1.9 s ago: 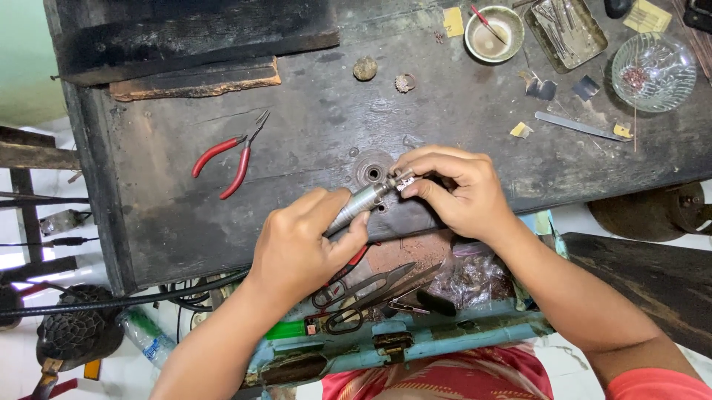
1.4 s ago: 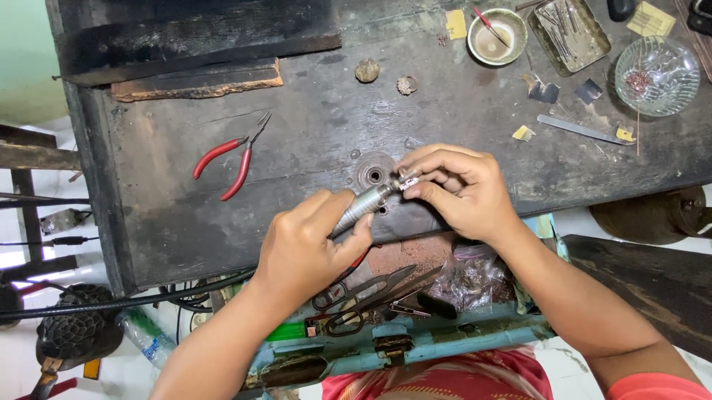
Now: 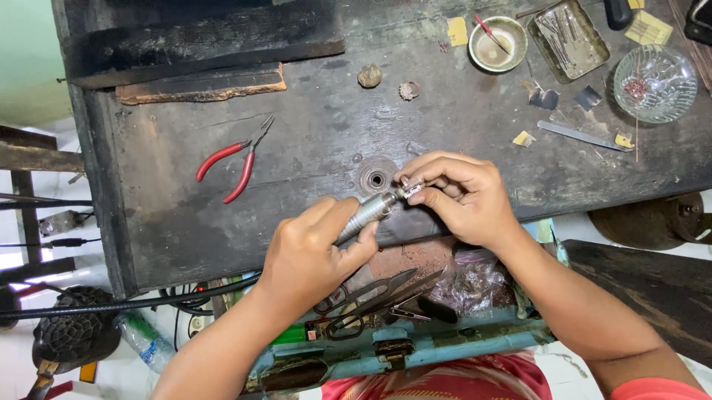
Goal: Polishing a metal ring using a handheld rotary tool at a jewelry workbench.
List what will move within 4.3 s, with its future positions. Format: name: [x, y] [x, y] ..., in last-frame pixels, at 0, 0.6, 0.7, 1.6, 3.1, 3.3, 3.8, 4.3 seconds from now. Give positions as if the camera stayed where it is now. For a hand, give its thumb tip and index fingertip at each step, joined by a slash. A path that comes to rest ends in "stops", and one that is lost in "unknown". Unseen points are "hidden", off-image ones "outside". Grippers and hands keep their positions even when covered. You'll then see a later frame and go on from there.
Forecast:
silver rotary tool handpiece: [365, 214] [359, 209] [363, 214] [361, 213] [360, 211] [350, 200] [361, 210] [360, 211]
left hand: [372, 222]/[361, 215] [367, 219]/[354, 211] [371, 223]/[360, 215] [370, 223]/[357, 215] [370, 221]/[355, 212] [357, 212]/[344, 200] [370, 222]/[357, 210] [368, 223]/[356, 211]

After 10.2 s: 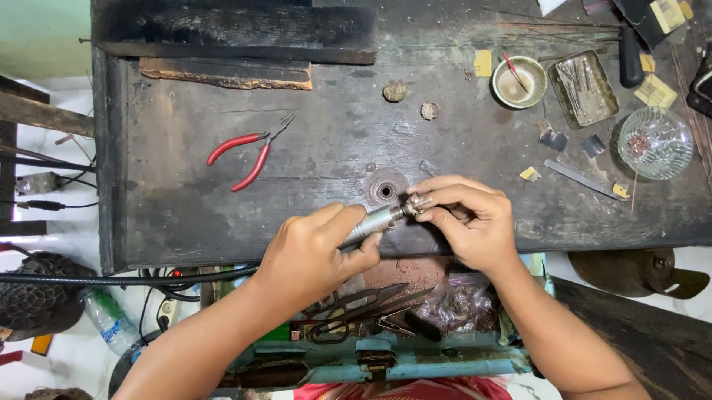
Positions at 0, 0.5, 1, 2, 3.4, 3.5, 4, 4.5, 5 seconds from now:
silver rotary tool handpiece: [372, 223] [366, 217] [367, 221] [366, 220] [370, 223] [368, 221] [367, 221] [365, 218] [356, 210]
left hand: [377, 234]/[364, 225] [372, 227]/[359, 219] [374, 232]/[360, 221] [373, 231]/[360, 219] [375, 235]/[362, 222] [375, 233]/[362, 222] [376, 232]/[360, 220] [374, 231]/[358, 221] [364, 221]/[348, 216]

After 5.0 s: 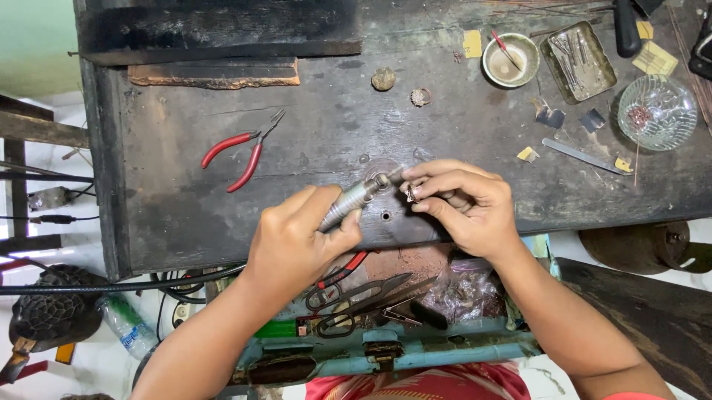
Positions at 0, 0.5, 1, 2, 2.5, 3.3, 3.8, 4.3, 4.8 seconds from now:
silver rotary tool handpiece: [349, 202] [359, 212] [365, 219] [362, 218] [357, 211] [361, 211] [365, 215] [362, 213] [344, 182]
left hand: [358, 212]/[342, 208] [368, 222]/[351, 215] [374, 230]/[356, 218] [370, 227]/[354, 218] [365, 222]/[349, 215] [369, 224]/[353, 214] [372, 227]/[356, 216] [370, 225]/[354, 216] [350, 197]/[333, 189]
right hand: [412, 198]/[417, 191] [414, 200]/[418, 194] [412, 195]/[419, 192] [413, 195]/[419, 194] [414, 194]/[418, 194] [404, 199]/[410, 197] [407, 201]/[414, 198] [403, 197]/[410, 196] [416, 205]/[431, 182]

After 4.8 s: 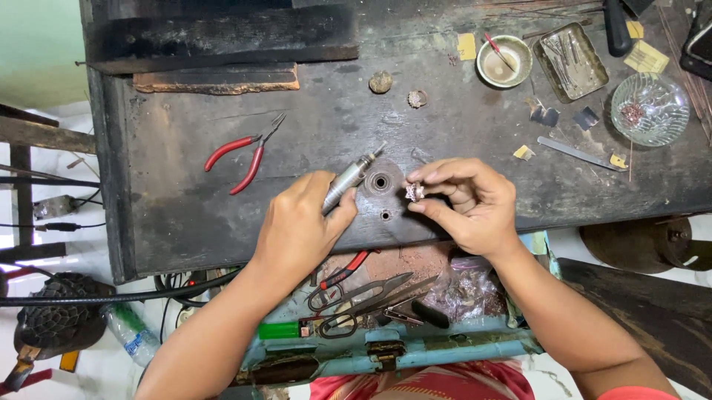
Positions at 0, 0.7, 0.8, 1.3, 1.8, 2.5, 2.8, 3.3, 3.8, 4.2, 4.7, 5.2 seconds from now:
silver rotary tool handpiece: [345, 182] [346, 179] [347, 179] [347, 179] [348, 178] [347, 179] [347, 177] [347, 178] [355, 194] [363, 206] [367, 211] [366, 211]
ornate metal ring: [415, 191] [428, 192] [429, 194] [428, 193] [422, 182] [427, 190] [425, 189] [413, 177] [408, 186] [411, 192] stops
left hand: [351, 196]/[334, 188] [352, 192]/[337, 187] [351, 192]/[337, 187] [352, 192]/[338, 187] [352, 193]/[339, 185] [352, 191]/[339, 184] [353, 191]/[339, 185] [353, 191]/[339, 185] [363, 204]/[352, 194] [372, 216]/[358, 208] [375, 223]/[360, 213] [374, 222]/[360, 213]
right hand: [415, 203]/[429, 179] [409, 206]/[433, 200] [408, 207]/[434, 202] [410, 203]/[436, 202] [411, 198]/[422, 191] [409, 208]/[427, 204] [408, 210]/[426, 203] [407, 191]/[411, 182] [403, 189]/[403, 178] [405, 194]/[410, 189] stops

